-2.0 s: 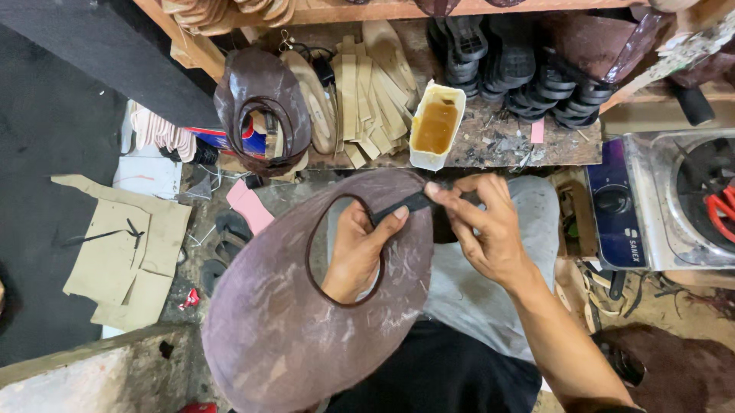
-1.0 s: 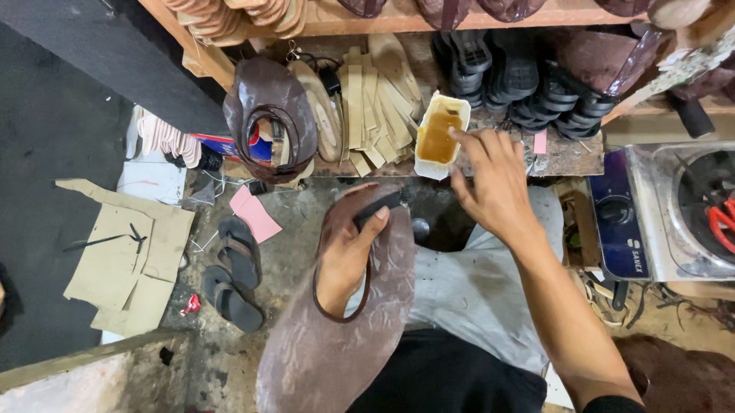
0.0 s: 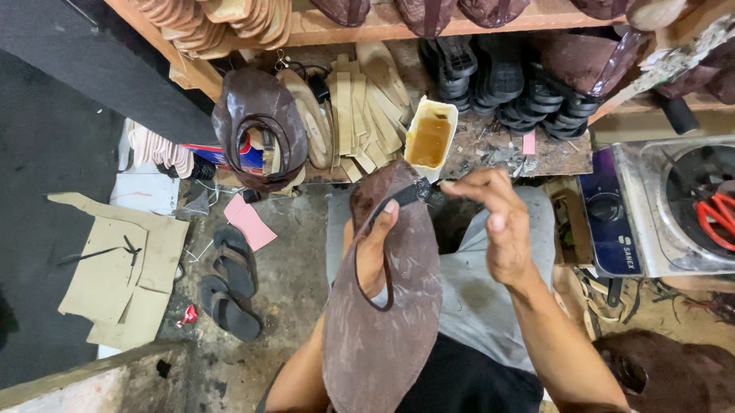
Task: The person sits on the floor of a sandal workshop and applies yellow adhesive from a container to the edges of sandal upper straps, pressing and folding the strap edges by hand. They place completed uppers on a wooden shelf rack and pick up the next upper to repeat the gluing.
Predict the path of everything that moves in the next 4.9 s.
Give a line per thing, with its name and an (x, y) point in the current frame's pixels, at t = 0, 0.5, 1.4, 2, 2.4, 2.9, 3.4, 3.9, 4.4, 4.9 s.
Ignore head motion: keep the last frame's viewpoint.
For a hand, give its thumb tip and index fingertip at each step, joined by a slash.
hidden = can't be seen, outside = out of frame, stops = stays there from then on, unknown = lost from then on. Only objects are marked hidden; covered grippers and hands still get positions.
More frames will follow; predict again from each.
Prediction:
brown sandal upper with black tab: (382, 293) (393, 296) (392, 259) (352, 260) (363, 252) (368, 253) (357, 264) (350, 260) (334, 254) (341, 251)
left hand: (390, 210)/(398, 198) (394, 212)/(396, 197) (373, 197)/(363, 175) (383, 229)/(386, 218) (383, 225)/(386, 215) (389, 222)/(390, 205) (385, 217)/(387, 201) (367, 205)/(368, 191) (363, 237)/(371, 227) (374, 234)/(381, 221)
right hand: (489, 212)/(449, 188) (498, 240)/(442, 207) (447, 242)/(445, 190) (397, 169)/(426, 144) (430, 180)/(430, 176) (473, 231)/(417, 207) (467, 257)/(421, 218) (453, 259)/(420, 224) (406, 171)/(427, 149) (451, 187)/(432, 192)

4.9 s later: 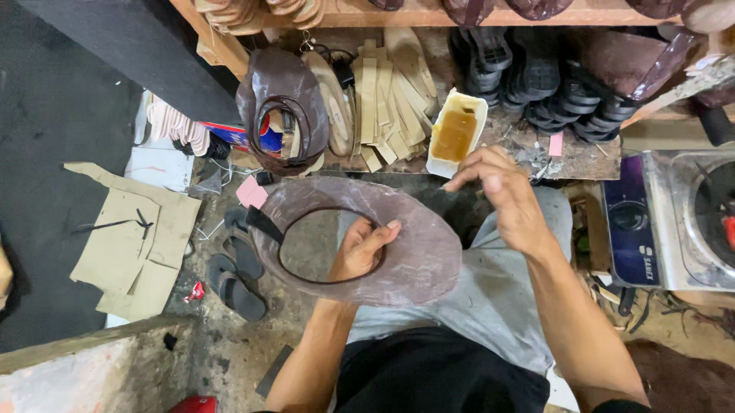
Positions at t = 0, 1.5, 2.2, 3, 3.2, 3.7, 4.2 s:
brown sandal upper with black tab: (358, 241) (364, 246) (360, 264) (339, 264) (343, 264) (351, 262) (355, 261)
left hand: (394, 226)/(401, 214) (396, 218)/(403, 204) (410, 235)/(422, 226) (379, 222)/(385, 212) (380, 232)/(387, 220) (388, 234)/(399, 226) (397, 231)/(408, 223)
right hand: (481, 185)/(457, 188) (544, 229)/(459, 209) (473, 216)/(449, 192) (462, 179)/(455, 151) (423, 168)/(453, 141) (516, 182)/(457, 186) (558, 224)/(463, 210)

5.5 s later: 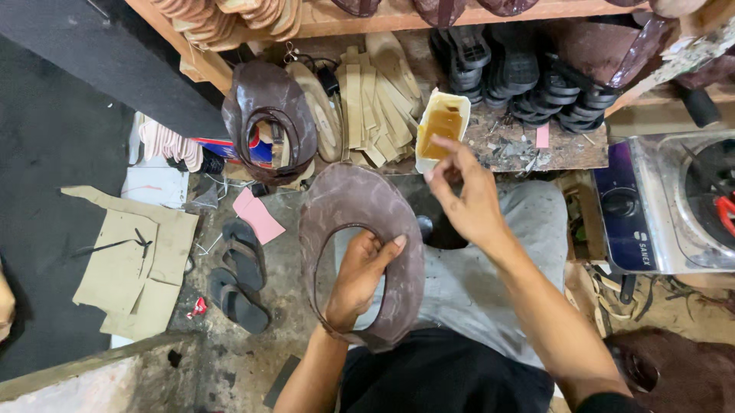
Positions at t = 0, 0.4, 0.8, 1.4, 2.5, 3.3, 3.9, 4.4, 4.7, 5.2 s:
brown sandal upper with black tab: (362, 247) (344, 244) (365, 243) (362, 241) (349, 226) (364, 215) (348, 211) (348, 210) (362, 203) (378, 186)
left hand: (400, 238)/(403, 227) (390, 228)/(397, 225) (414, 228)/(422, 224) (411, 220)/(400, 239) (382, 219)/(372, 226) (397, 203)/(386, 217) (395, 205)/(393, 203) (400, 201)/(398, 177) (404, 180)/(395, 165) (422, 180)/(400, 162)
right hand: (425, 182)/(435, 145) (410, 158)/(442, 146) (514, 195)/(440, 186) (504, 247)/(440, 215) (439, 164)/(443, 163) (480, 287)/(439, 229) (502, 307)/(445, 250) (492, 226)/(477, 166) (431, 273)/(529, 199) (440, 258)/(550, 201)

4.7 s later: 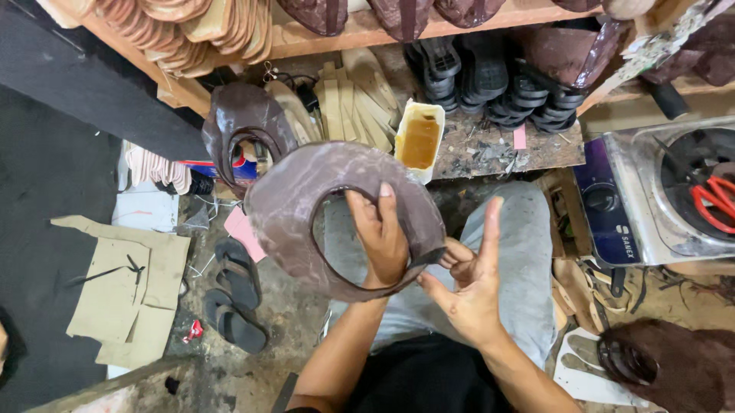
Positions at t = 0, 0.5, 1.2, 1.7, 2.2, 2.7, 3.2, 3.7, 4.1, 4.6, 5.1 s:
brown sandal upper with black tab: (342, 216) (358, 197) (491, 76) (478, 52) stops
brown sandal upper with black tab: (247, 126) (247, 126) (247, 126) (247, 126) (247, 126) (239, 118) (247, 112) (258, 101) (278, 109) (307, 140) (329, 198)
stack of brown sandal uppers: (245, 142) (245, 142) (245, 142) (245, 142) (245, 142) (245, 142) (245, 142) (245, 142) (245, 142) (245, 142) (265, 141)
left hand: (382, 191)/(373, 176) (401, 189)/(378, 173) (359, 265)/(347, 236) (357, 262)/(349, 235) (308, 208)/(305, 187) (275, 162)/(274, 161) (284, 133)/(277, 138) (242, 84)/(239, 91) (234, 129)/(239, 140) (330, 181)/(331, 174) (266, 153)/(231, 144)
right hand: (413, 281)/(504, 202) (422, 265)/(523, 203) (510, 122)/(619, 95) (481, 101)/(571, 61) (461, 247)/(478, 219) (452, 252)/(464, 222) (444, 252)/(453, 223) (445, 255)/(457, 225) (448, 248)/(475, 212) (354, 202)/(417, 137) (405, 200)/(479, 125)

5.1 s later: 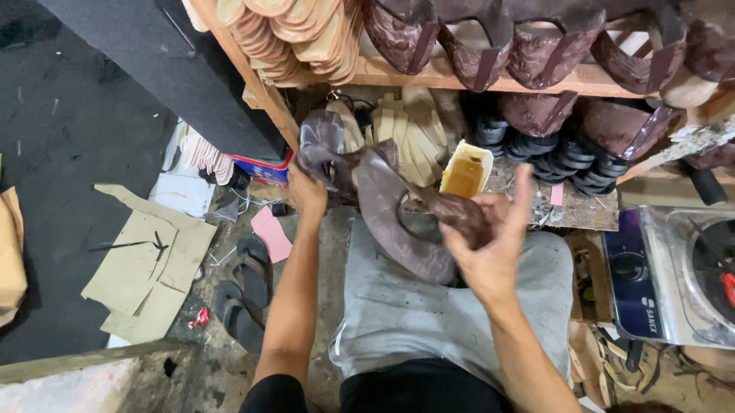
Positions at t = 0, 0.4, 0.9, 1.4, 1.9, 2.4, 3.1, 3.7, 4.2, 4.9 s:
brown sandal upper with black tab: (411, 218) (679, 266) (553, 314) (521, 288) (523, 289) (432, 244) (447, 267) (373, 251) (366, 202) (407, 220)
stack of brown sandal uppers: (327, 155) (341, 145) stops
left hand: (317, 164)/(288, 150) (322, 168)/(275, 156) (505, 269)/(509, 261) (547, 287)/(551, 280) (561, 290)/(571, 261) (482, 233)/(484, 221) (423, 239)/(414, 211) (410, 279)/(407, 256) (407, 230)/(418, 222) (427, 212)/(427, 192)
right hand: (450, 233)/(534, 179) (653, 326)/outside (631, 275)/(658, 206) (597, 234)/(577, 177) (590, 240)/(568, 178) (678, 242)/(660, 135) (567, 288)/(595, 189) (431, 209)/(465, 196) (528, 212)/(503, 196) (562, 279)/(489, 222)

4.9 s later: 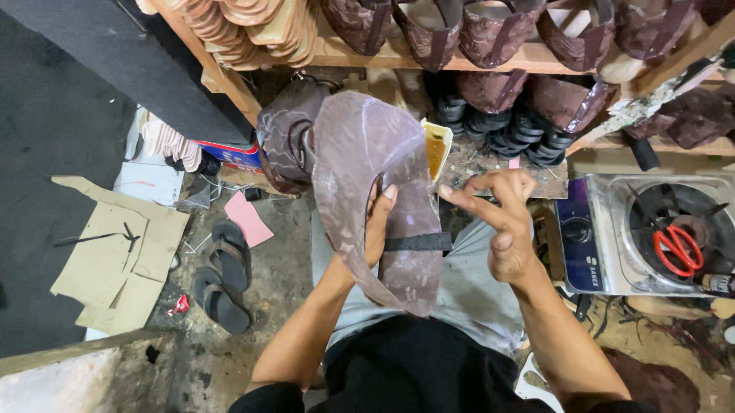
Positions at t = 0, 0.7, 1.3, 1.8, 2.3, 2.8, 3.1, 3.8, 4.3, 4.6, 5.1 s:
brown sandal upper with black tab: (373, 197) (401, 268) (419, 253) (383, 223) (321, 279) (333, 237) (357, 233) (373, 249) (336, 252) (355, 271) (386, 256)
left hand: (390, 189)/(391, 170) (396, 208)/(407, 196) (394, 209)/(406, 207) (380, 206)/(383, 187) (373, 227)/(369, 206) (404, 207)/(396, 179) (400, 204)/(390, 171) (387, 199)/(382, 170) (364, 197)/(353, 168) (343, 201)/(356, 190) (388, 195)/(391, 185)
right hand: (501, 241)/(445, 196) (442, 221)/(452, 170) (464, 216)/(437, 202) (456, 182)/(436, 160) (399, 174)/(425, 165) (483, 217)/(432, 191) (470, 225)/(430, 193) (461, 218)/(427, 175) (419, 173)/(426, 150) (396, 182)/(424, 171) (493, 187)/(433, 180)

